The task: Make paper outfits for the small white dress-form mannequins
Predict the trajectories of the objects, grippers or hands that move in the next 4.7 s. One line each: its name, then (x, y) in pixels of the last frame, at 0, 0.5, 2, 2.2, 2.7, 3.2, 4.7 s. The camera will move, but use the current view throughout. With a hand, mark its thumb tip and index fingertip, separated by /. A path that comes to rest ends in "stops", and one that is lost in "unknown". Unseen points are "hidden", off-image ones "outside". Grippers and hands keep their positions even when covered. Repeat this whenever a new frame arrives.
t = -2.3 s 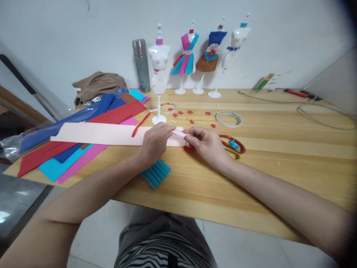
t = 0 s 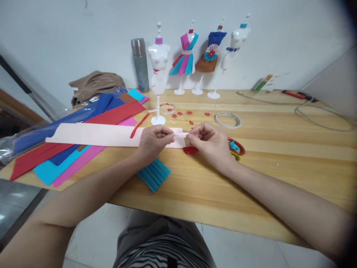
small pale pink paper piece: (180, 136) (179, 139) (176, 141) (178, 141) (180, 140) (178, 145) (180, 147)
left hand: (175, 136)/(172, 135) (175, 140)/(174, 133) (178, 142)/(179, 137) (177, 141)/(177, 139) (175, 140)/(174, 143) (178, 145)/(171, 151) (183, 137)/(184, 138)
right hand: (187, 135)/(191, 136) (185, 140)/(190, 138) (181, 141)/(182, 138) (181, 142)/(182, 138) (179, 142)/(180, 136) (181, 145)/(182, 150) (181, 148)/(184, 146)

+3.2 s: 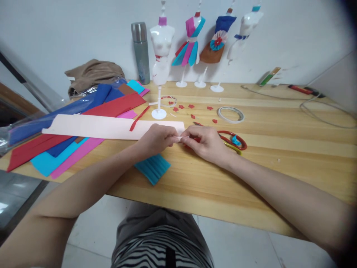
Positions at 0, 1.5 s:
left hand: (179, 139)/(172, 145) (184, 129)/(186, 131)

